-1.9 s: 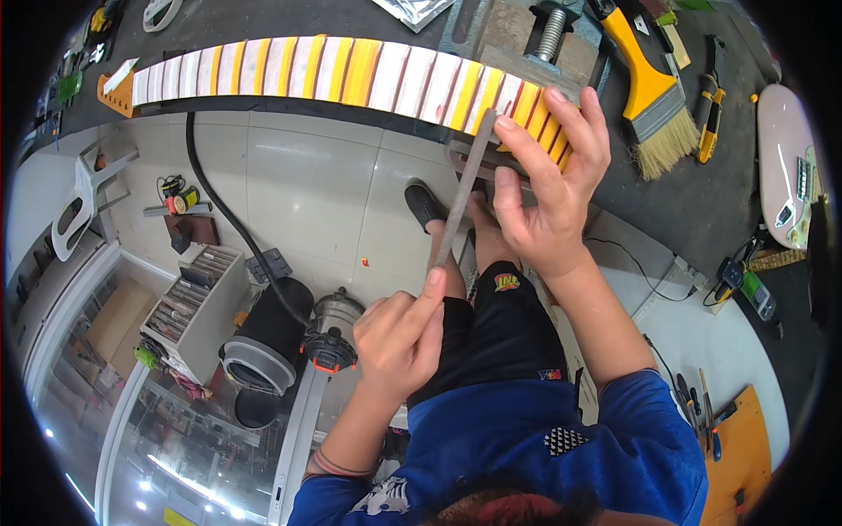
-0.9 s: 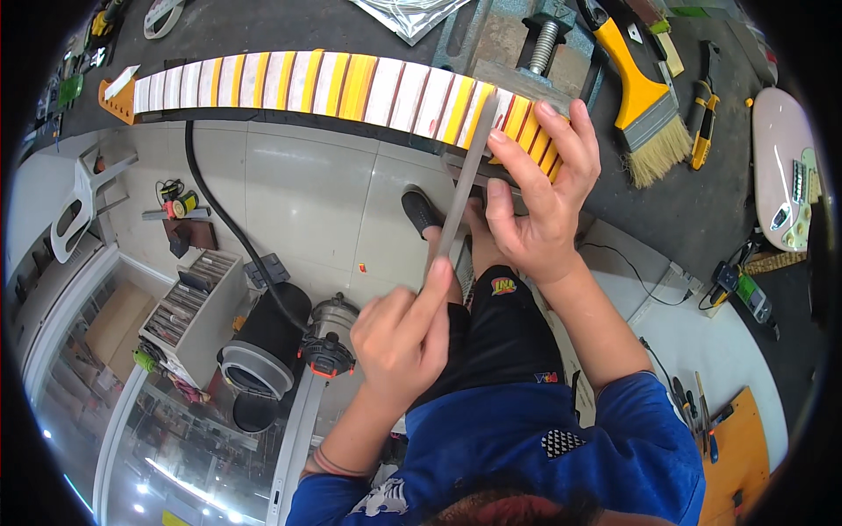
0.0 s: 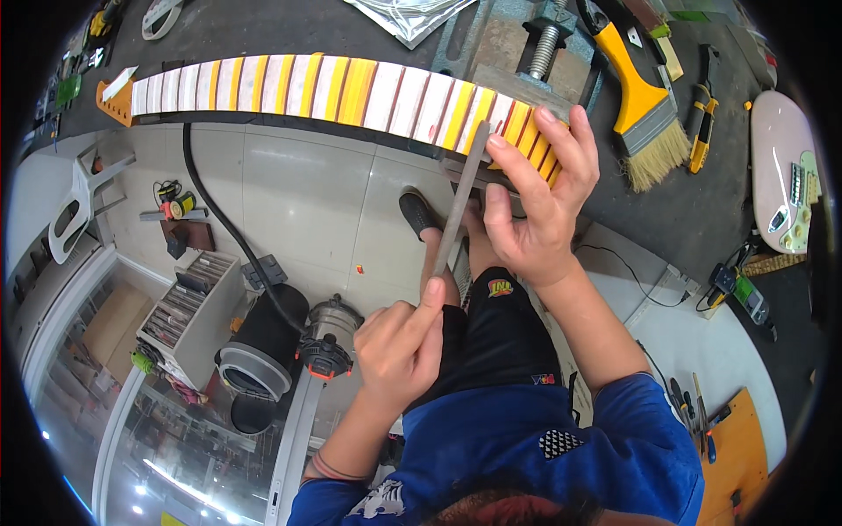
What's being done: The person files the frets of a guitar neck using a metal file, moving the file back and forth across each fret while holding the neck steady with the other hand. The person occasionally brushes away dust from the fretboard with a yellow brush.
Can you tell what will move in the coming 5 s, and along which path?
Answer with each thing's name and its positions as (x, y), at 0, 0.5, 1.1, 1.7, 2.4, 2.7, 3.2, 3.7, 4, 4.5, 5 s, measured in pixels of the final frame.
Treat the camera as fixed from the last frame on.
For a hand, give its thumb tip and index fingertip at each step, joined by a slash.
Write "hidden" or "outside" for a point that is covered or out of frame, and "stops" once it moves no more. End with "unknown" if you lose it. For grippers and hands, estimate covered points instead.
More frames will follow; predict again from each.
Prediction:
metal file with wooden handle: (457, 214) (457, 210) (479, 133) (497, 86) (470, 171) (460, 218) (459, 215) (467, 190) (495, 128) (484, 159) (469, 193)
left hand: (426, 298)/(440, 259) (435, 296)/(444, 259) (444, 261)/(461, 210) (462, 222)/(464, 157) (430, 284)/(424, 226) (428, 306)/(430, 259) (428, 299)/(434, 250) (430, 290)/(437, 241) (456, 255)/(462, 198) (450, 278)/(453, 224) (437, 299)/(440, 251)
right hand: (503, 184)/(485, 144) (502, 187)/(485, 146) (499, 190)/(479, 152) (495, 197)/(476, 162) (504, 189)/(481, 149) (506, 188)/(487, 146) (507, 186)/(491, 143) stops

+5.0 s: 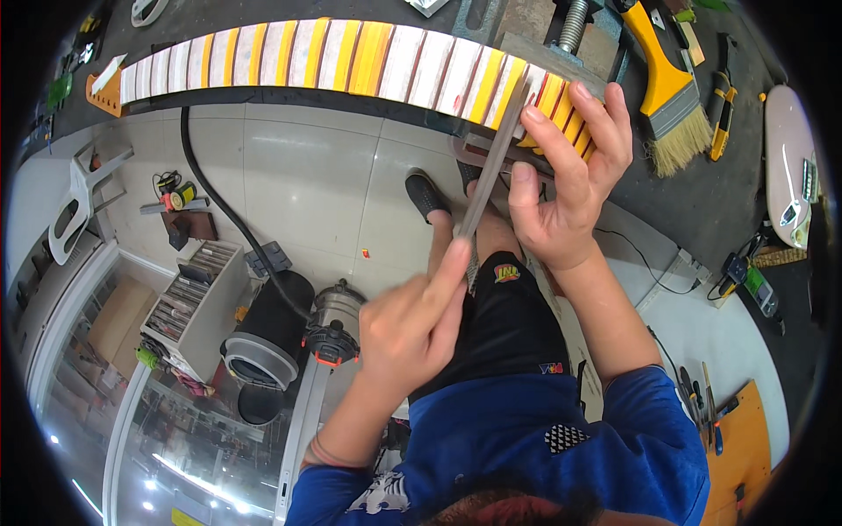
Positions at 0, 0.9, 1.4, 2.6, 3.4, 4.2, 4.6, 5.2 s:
metal file with wooden handle: (489, 174) (481, 191) (459, 218) (468, 198) (502, 127) (471, 207) (461, 205) (517, 89)
left hand: (455, 287)/(461, 236) (449, 283)/(454, 236) (434, 300)/(438, 266) (438, 281)/(451, 247) (464, 234)/(482, 189) (427, 297)/(441, 270) (425, 296)/(438, 267) (479, 209)/(500, 154)
right hand: (530, 163)/(517, 116) (531, 161)/(519, 114) (529, 159)/(519, 115) (529, 169)/(500, 136) (534, 165)/(506, 134) stops

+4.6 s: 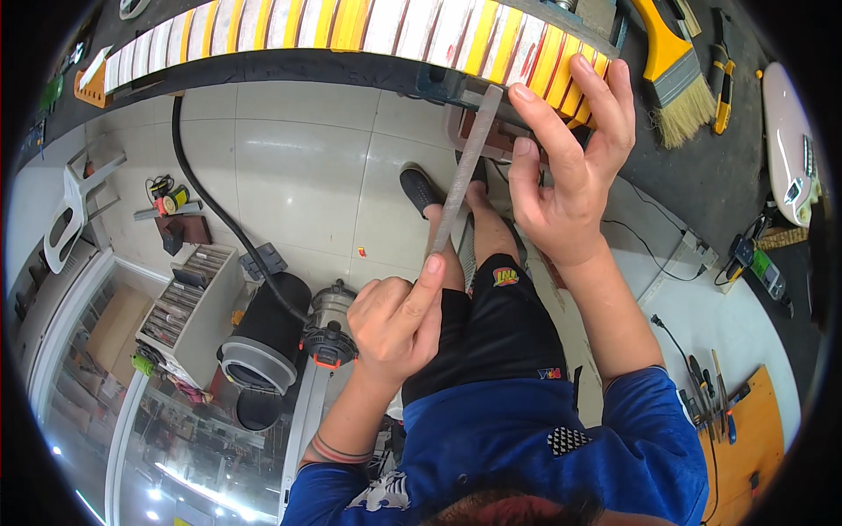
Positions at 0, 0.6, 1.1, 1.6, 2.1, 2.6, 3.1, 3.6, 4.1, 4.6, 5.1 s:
metal file with wooden handle: (462, 183) (518, 50) (511, 74) (497, 122) (477, 164) (465, 161) (514, 73) (519, 50) (516, 36) (516, 51) (466, 183)
left hand: (425, 284)/(438, 249) (481, 183)/(502, 117) (468, 211)/(485, 150) (449, 237)/(467, 184) (438, 267)/(451, 225) (437, 274)/(422, 220) (473, 211)/(473, 141) (484, 186)/(496, 115) (489, 174)/(501, 98) (486, 185)/(498, 117) (434, 285)/(432, 243)

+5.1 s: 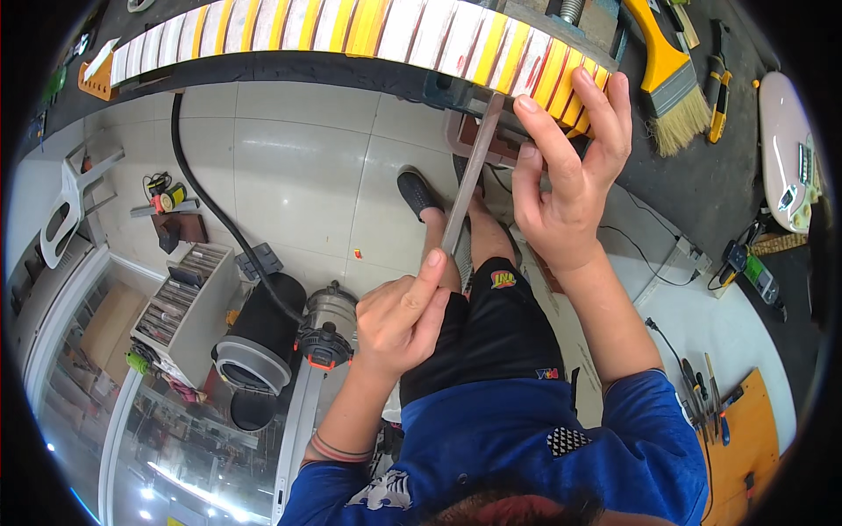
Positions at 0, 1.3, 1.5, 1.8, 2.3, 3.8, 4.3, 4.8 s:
metal file with wooden handle: (467, 187) (462, 201) (469, 188) (495, 138) (496, 118) (342, 369) (408, 366) (344, 288)
yellow paintbrush: (664, 63) (664, 63) (664, 63) (664, 63) (664, 63) (363, 433) (547, 321) (663, 85)
left hand: (433, 286)/(433, 244) (428, 291)/(432, 254) (432, 285)/(435, 245) (462, 252)/(467, 193) (458, 245)/(471, 182) (324, 365)/(335, 335) (376, 395)/(379, 338) (383, 357)/(344, 286)
right hand: (544, 148)/(513, 105) (541, 149)/(508, 107) (542, 147)/(510, 106) (541, 147)/(514, 106) (537, 153)/(513, 106) (362, 401)/(307, 374) (557, 261)/(534, 183) (659, 66)/(674, 33)

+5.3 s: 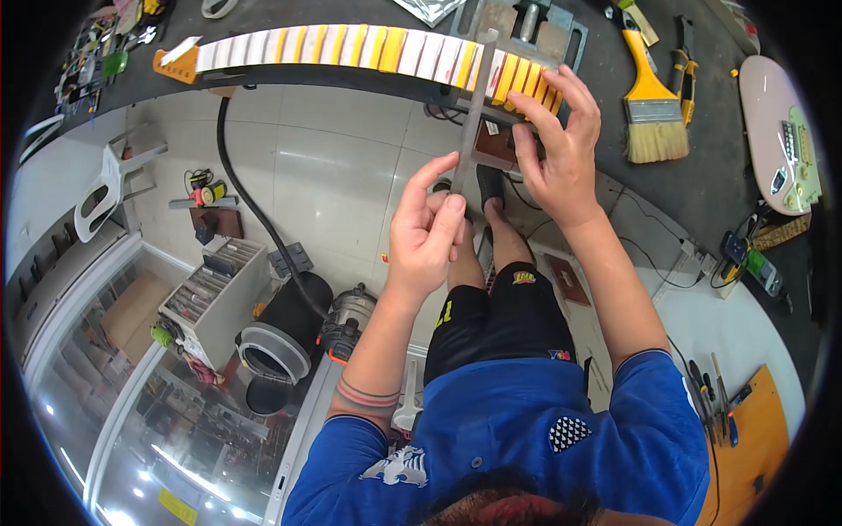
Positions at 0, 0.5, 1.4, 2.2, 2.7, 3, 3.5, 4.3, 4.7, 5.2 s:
metal file with wooden handle: (470, 135) (478, 152) (509, 69) (508, 69) (473, 192) (480, 183) (502, 125) (514, 53) (509, 87) (513, 64)
left hand: (456, 196)/(448, 157) (451, 229)/(450, 188) (489, 162)/(491, 120) (492, 164)/(495, 116) (449, 268)/(448, 234) (454, 256)/(455, 219) (472, 219)/(475, 178) (498, 155)/(501, 102) (482, 194)/(484, 148) (495, 173)/(495, 119)

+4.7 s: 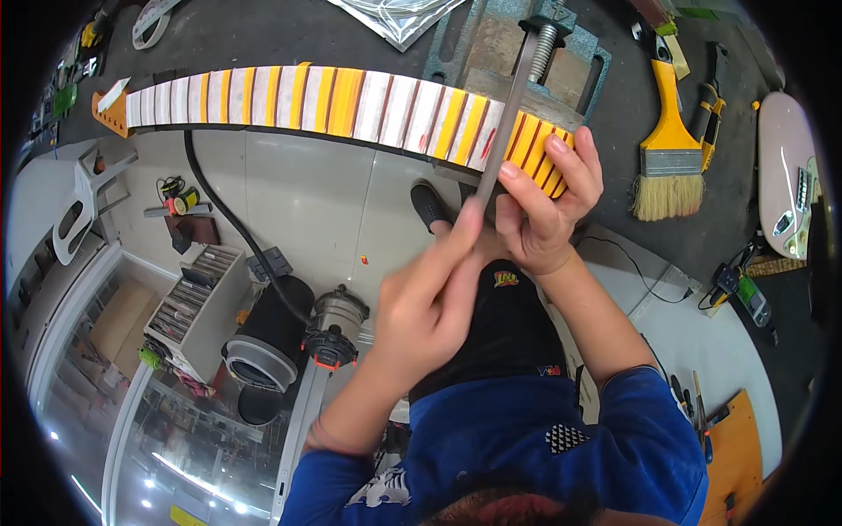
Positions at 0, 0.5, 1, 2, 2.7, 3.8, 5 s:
metal file with wooden handle: (504, 131) (512, 101) (517, 87) (506, 124) (468, 215) (504, 100) (470, 218)
left hand: (463, 267)/(468, 218) (480, 241)/(485, 184) (482, 231)/(487, 174) (466, 251)/(472, 208) (435, 305)/(447, 276) (463, 232)/(479, 182) (447, 298)/(454, 264)

